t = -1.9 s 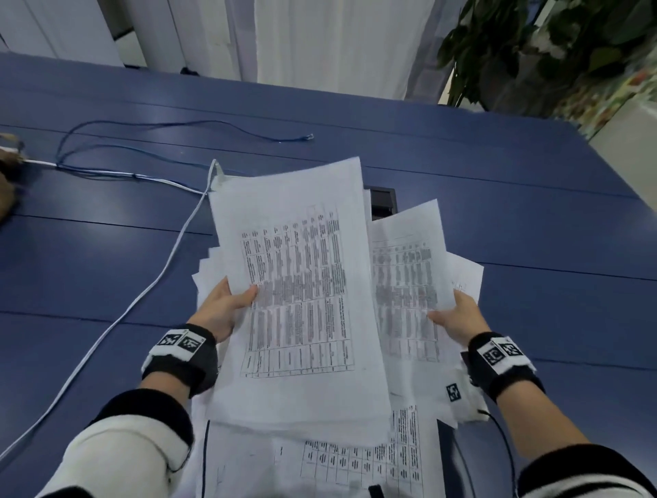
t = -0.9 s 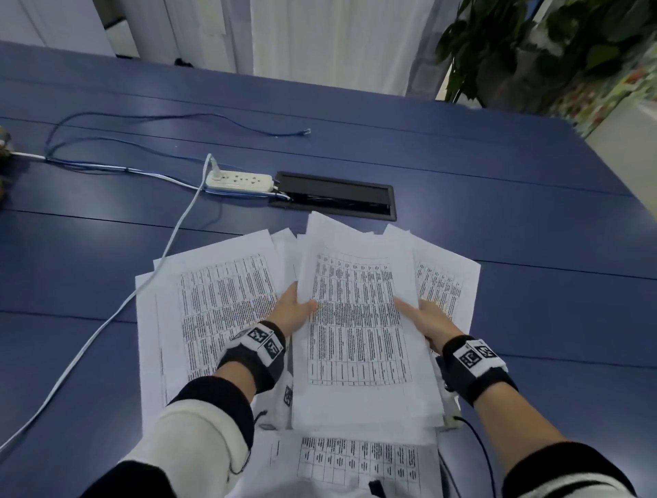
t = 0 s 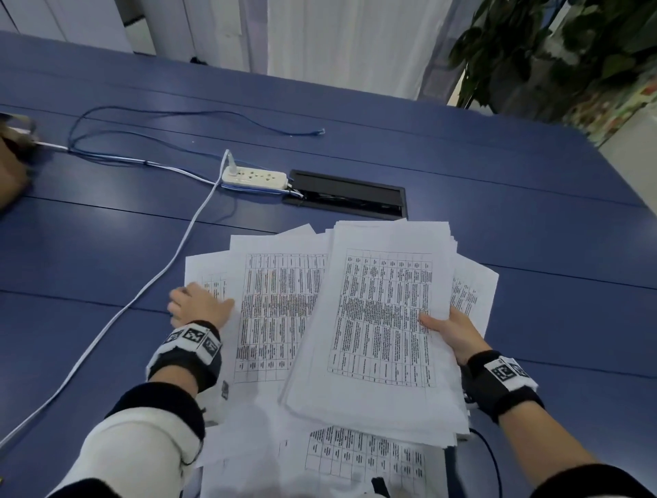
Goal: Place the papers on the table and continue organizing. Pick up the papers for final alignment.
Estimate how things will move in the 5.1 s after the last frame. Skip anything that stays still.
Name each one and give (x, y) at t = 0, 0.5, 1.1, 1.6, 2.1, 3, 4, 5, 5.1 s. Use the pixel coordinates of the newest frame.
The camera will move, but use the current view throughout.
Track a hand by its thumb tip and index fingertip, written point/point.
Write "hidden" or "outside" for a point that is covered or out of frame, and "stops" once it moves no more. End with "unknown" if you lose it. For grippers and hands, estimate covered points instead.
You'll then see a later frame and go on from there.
stack of printed papers: (380, 323) (335, 330) (352, 329) (355, 310) (336, 325) (339, 325) (376, 241) (386, 235) (388, 236)
left hand: (229, 302)/(197, 290) (263, 296)/(264, 289) (237, 300)/(224, 297) (263, 293)/(264, 284) (246, 298)/(243, 288) (305, 312)/(282, 304) (331, 240)/(320, 211) (343, 199)/(317, 170) (345, 196)/(321, 166)
right hand: (418, 318)/(417, 306) (369, 316)/(371, 303) (392, 328)/(393, 313) (389, 311)/(392, 298) (390, 315)/(388, 314) (385, 324)/(384, 322) (412, 259)/(420, 237) (466, 175)/(558, 112) (475, 156)/(579, 73)

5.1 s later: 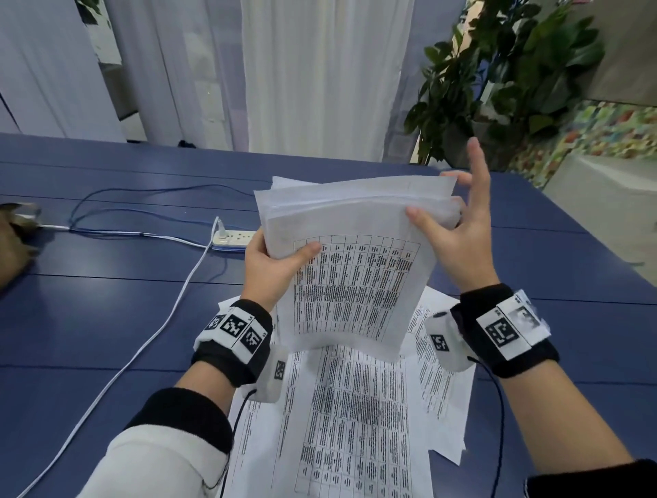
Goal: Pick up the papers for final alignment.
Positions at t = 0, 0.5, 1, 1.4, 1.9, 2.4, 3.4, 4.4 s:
stack of printed papers: (355, 272) (351, 278) (349, 264) (347, 277) (336, 273) (333, 404) (353, 414) (346, 356)
left hand: (318, 244)/(297, 223) (320, 248)/(297, 225) (306, 272)/(303, 262) (307, 298)/(296, 284) (291, 287)/(283, 274) (292, 386)/(270, 371) (308, 390)/(297, 376) (305, 344)/(293, 337)
right hand: (410, 206)/(464, 148) (412, 209)/(410, 193) (374, 290)/(380, 276) (366, 317)/(376, 310) (365, 313)/(374, 298) (401, 396)/(417, 389) (443, 368)/(489, 375) (389, 332)/(398, 343)

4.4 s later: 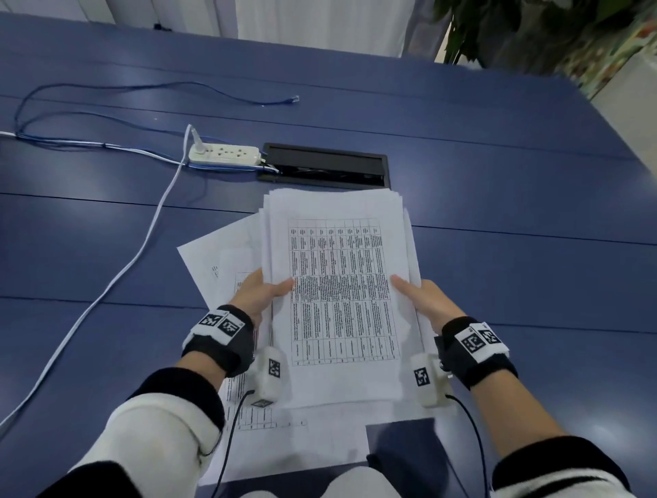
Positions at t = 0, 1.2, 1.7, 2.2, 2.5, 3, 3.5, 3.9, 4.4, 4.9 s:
stack of printed papers: (341, 295) (335, 321) (335, 300) (328, 292) (330, 288) (328, 291) (314, 278) (318, 273) (324, 280) (320, 256)
left hand: (295, 281)/(283, 271) (256, 298)/(254, 294) (284, 280)/(277, 267) (260, 288)/(265, 278) (260, 283)/(267, 268) (228, 291)/(226, 291) (233, 273)/(243, 268) (264, 233)/(256, 245) (280, 270)/(271, 246) (270, 239)/(252, 213)
right hand: (390, 271)/(398, 281) (386, 323)/(389, 310) (385, 299)/(380, 287) (367, 283)/(392, 271) (373, 274)/(398, 267) (399, 278)/(396, 279) (383, 262)/(380, 255) (376, 256)/(374, 253) (387, 281)/(386, 274) (380, 259)/(385, 239)

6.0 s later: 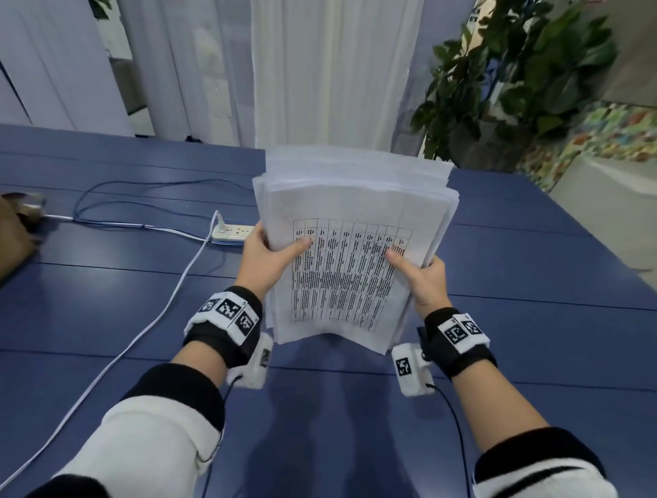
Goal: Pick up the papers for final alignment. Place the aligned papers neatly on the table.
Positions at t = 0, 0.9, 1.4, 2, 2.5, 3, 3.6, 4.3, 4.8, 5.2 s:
stack of printed papers: (347, 259) (354, 253) (351, 257) (355, 259) (354, 259) (346, 260) (308, 260) (347, 286) (349, 274) (346, 284)
left hand: (311, 240)/(294, 221) (324, 174)/(311, 166) (303, 165)/(290, 162) (328, 239)/(318, 227) (325, 253)/(317, 238) (315, 254)/(311, 248) (272, 270)/(267, 265) (275, 260)/(264, 244) (280, 244)/(270, 236) (268, 228)/(262, 233)
right hand: (385, 253)/(392, 246) (395, 219)/(412, 210) (410, 195)/(417, 185) (385, 237)/(396, 226) (375, 264)/(384, 255) (371, 270)/(378, 260) (369, 304)/(371, 291) (415, 282)/(424, 265) (420, 259)/(429, 251) (441, 246)/(441, 256)

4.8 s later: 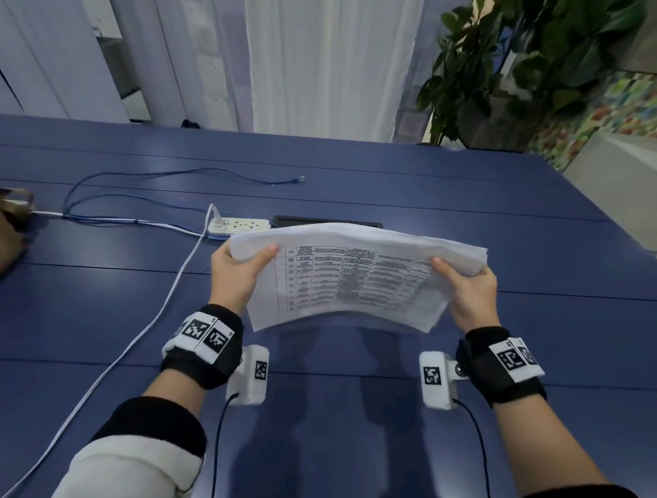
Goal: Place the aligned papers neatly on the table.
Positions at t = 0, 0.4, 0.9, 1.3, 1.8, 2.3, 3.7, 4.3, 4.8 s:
stack of printed papers: (353, 277) (351, 288) (350, 289) (344, 291) (346, 290) (332, 276) (343, 284) (345, 267) (346, 279)
left hand: (277, 245)/(266, 237) (264, 228)/(257, 234) (266, 234)/(258, 230) (279, 265)/(269, 256) (281, 259)/(275, 254) (263, 247)/(258, 234) (274, 265)/(266, 252) (280, 259)/(272, 240) (284, 279)/(280, 258)
right hand: (433, 261)/(442, 250) (455, 244)/(455, 255) (446, 248)/(450, 249) (402, 242)/(405, 224) (379, 256)/(375, 253) (418, 249)/(428, 242) (418, 270)/(426, 258) (407, 266)/(411, 250) (401, 288)/(407, 267)

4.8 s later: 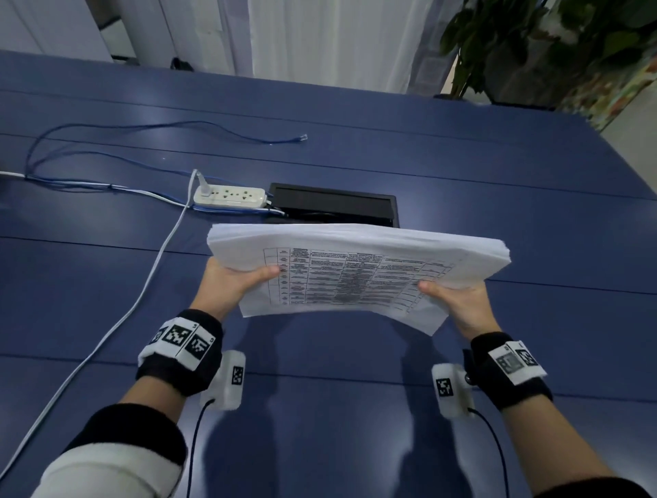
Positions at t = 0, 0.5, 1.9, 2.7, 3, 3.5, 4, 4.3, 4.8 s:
stack of printed papers: (354, 275) (353, 269) (344, 326) (383, 284) (382, 265) (371, 259) (372, 276) (380, 263) (373, 274)
left hand: (279, 273)/(274, 248) (280, 275)/(277, 253) (267, 343)/(262, 332) (299, 318)/(299, 290) (305, 275)/(294, 238) (314, 223)/(293, 205) (327, 229)/(320, 195) (324, 197)/(323, 186) (342, 224)/(340, 214)
right hand: (419, 287)/(428, 262) (410, 287)/(413, 268) (472, 339)/(428, 339) (426, 315)/(429, 289) (429, 287)/(439, 279) (432, 244)/(450, 221) (471, 218)/(503, 179) (485, 195)/(519, 173) (474, 196)/(538, 87)

